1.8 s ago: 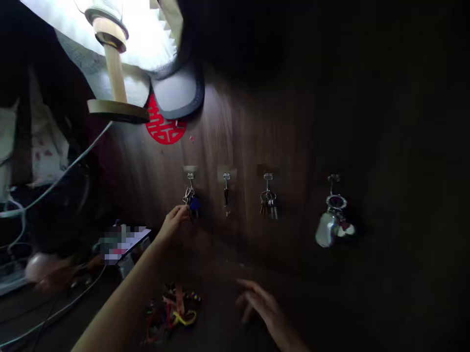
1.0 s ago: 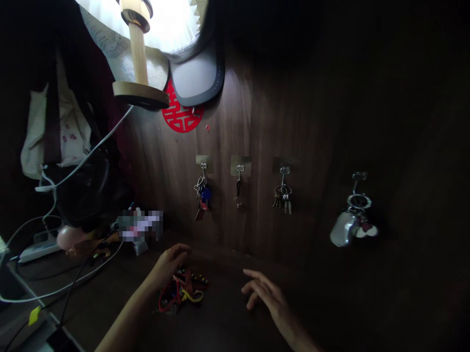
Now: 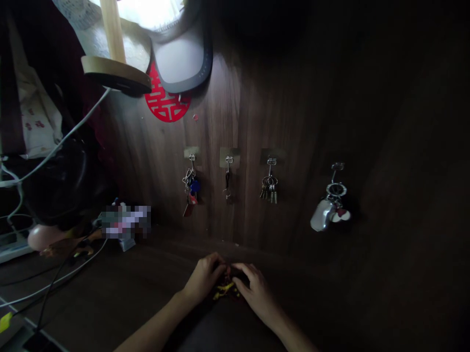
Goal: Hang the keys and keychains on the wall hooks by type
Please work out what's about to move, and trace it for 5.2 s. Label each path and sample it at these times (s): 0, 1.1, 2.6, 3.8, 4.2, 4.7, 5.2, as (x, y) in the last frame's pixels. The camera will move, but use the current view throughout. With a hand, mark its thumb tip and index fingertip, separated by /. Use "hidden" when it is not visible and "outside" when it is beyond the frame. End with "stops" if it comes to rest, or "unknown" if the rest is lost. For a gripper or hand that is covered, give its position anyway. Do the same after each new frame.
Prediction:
key on red cord loop: (160, 287) (160, 287) (215, 259) (215, 259) (212, 258) (218, 264) (225, 258)
blue key on yellow cord: (225, 289) (226, 268) stops
multicolored braided keychain with keys: (228, 278) (242, 269) (247, 262) (238, 263) (244, 264) stops
brown leather strap keychain: (226, 273) (190, 251) (185, 254) stops
left hand: (225, 265)/(226, 270) (189, 240)/(192, 235) (215, 250)/(211, 258) (215, 252)/(212, 260) (208, 245)/(210, 246) (213, 245)/(216, 247) (212, 246)/(210, 247)
right hand: (236, 278)/(229, 269) (253, 273)/(247, 252) (250, 262)/(249, 252) (251, 263)/(247, 254) (235, 277)/(229, 261) (227, 279)/(229, 275) (236, 270)/(236, 265)

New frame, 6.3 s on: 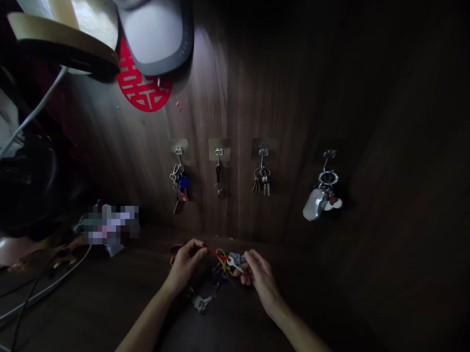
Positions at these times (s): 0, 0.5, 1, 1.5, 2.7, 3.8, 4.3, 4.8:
key on red cord loop: (224, 257) (206, 242) (208, 204) (221, 180) stops
blue key on yellow cord: (221, 269) (221, 269) (221, 269) (221, 269) (221, 269) (226, 264) (223, 262) (217, 258)
multicolored braided keychain with keys: (236, 273) (235, 266) (236, 269) (238, 271) (234, 269) (232, 263) (240, 265) (247, 266)
left hand: (209, 249)/(206, 249) (210, 234)/(206, 242) (209, 193)/(217, 198) (218, 166)/(221, 164) (209, 199)/(210, 188) (223, 266)/(226, 261) (223, 256)/(222, 255) (217, 250)/(214, 248)
right hand: (245, 251)/(245, 263) (243, 253)/(239, 264) (241, 255)/(237, 266) (240, 257)/(236, 268) (237, 259)/(235, 271) (239, 257)/(236, 268) (239, 257)/(236, 266) (230, 271)/(228, 267)

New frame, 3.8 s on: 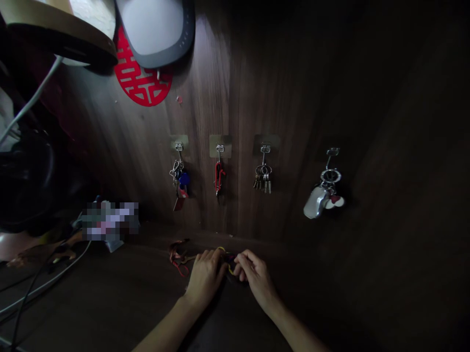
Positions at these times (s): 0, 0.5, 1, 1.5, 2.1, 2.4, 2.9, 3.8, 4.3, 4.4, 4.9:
blue key on yellow cord: (225, 261) (222, 259) (216, 256) (218, 259) (223, 253) (222, 252) (223, 253) (211, 193) (216, 173) (216, 174) (218, 178)
multicolored braided keychain with keys: (232, 260) (239, 262) (246, 264) (253, 266) hidden hidden hidden (225, 266) stops
left hand: (223, 263)/(226, 258) (223, 253)/(222, 252) (217, 247)/(214, 245) (220, 250)/(216, 243) (224, 260)/(227, 247) (224, 256)/(228, 247) (215, 244)/(217, 250) (218, 174)/(216, 181) (223, 156)/(220, 162) (221, 158)/(219, 164) (219, 176)/(218, 178)
right hand: (238, 254)/(236, 265) (239, 254)/(236, 264) (229, 269)/(228, 264) (229, 270)/(227, 267) (239, 261)/(235, 266) (238, 263)/(232, 268) (239, 263)/(234, 268) (237, 266)/(230, 268) (240, 266)/(230, 269) stops

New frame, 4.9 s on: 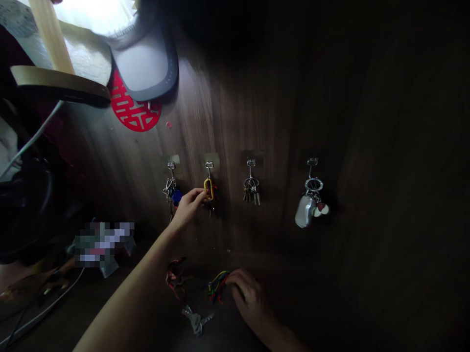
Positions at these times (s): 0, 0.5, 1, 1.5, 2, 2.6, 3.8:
multicolored braided keychain with keys: (218, 285) (220, 283) (233, 277) (236, 277) (232, 282) (233, 270) (240, 263)
left hand: (208, 192)/(209, 194) (206, 234)/(209, 230) (209, 276)/(217, 276) (217, 289)/(221, 272) (214, 279)/(220, 281) (229, 303)/(238, 298) (206, 267)/(221, 268)
right hand: (236, 286)/(225, 289) (238, 279)/(228, 281) (255, 268)/(247, 263) (255, 265)/(250, 260) (247, 264)/(242, 262) (240, 267)/(233, 259) (248, 258)/(247, 257)

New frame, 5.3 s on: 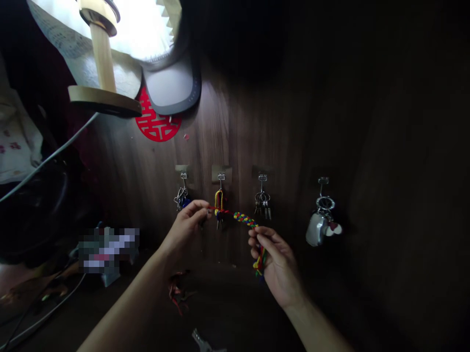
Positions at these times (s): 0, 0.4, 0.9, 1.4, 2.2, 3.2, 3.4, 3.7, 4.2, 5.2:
multicolored braided keychain with keys: (243, 219) (236, 195) (230, 206) (228, 209) stops
brown leather strap keychain: (177, 289) (177, 289) (177, 289) (177, 290) (176, 291) (177, 289) (178, 296) (180, 302) (198, 309) (195, 293)
key on short orange-red cord: (179, 302) (179, 302) (179, 302) (179, 302) (179, 302) (179, 302) (179, 302) (179, 302) (191, 304) (216, 307)
left hand: (210, 211)/(207, 206) (208, 184)/(208, 181) (212, 205)/(214, 202) (218, 227)/(216, 216) (163, 291)/(170, 279) (169, 290)/(173, 289) (167, 288)/(170, 286) (173, 291)/(174, 290) (193, 298)/(191, 298) (201, 308)/(210, 301)
right hand: (258, 235)/(257, 229) (246, 219)/(244, 201) (234, 231)/(233, 214) (236, 252)/(233, 237) (233, 315)/(227, 314) (234, 317)/(227, 322) (233, 316)/(228, 322) (231, 317)/(223, 322) outside/(194, 330) (232, 314)/(216, 310)

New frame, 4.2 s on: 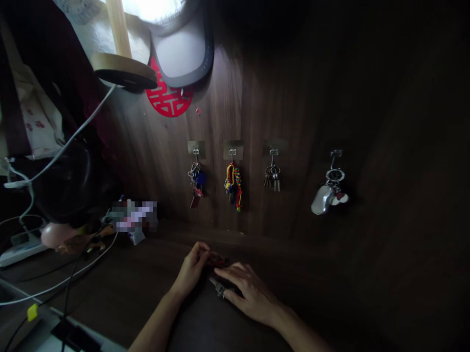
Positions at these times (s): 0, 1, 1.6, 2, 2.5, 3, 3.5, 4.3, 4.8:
brown leather strap keychain: (214, 260) (211, 249) (219, 252) (212, 251) stops
key on short orange-red cord: (211, 257) (229, 258) (222, 255) (210, 243) (214, 193) (231, 170) (231, 175) stops
left hand: (210, 251)/(208, 252) (217, 259)/(224, 255) (220, 251)/(222, 263) (208, 244)/(209, 250) (207, 197)/(208, 198) (224, 170)/(226, 171) (223, 185)/(226, 177) (208, 221)/(212, 213) (201, 243)/(211, 239)
right hand: (225, 296)/(212, 272) (244, 261)/(230, 258) (241, 257)/(232, 257) (252, 249)/(248, 251) (263, 251)/(257, 251) stops

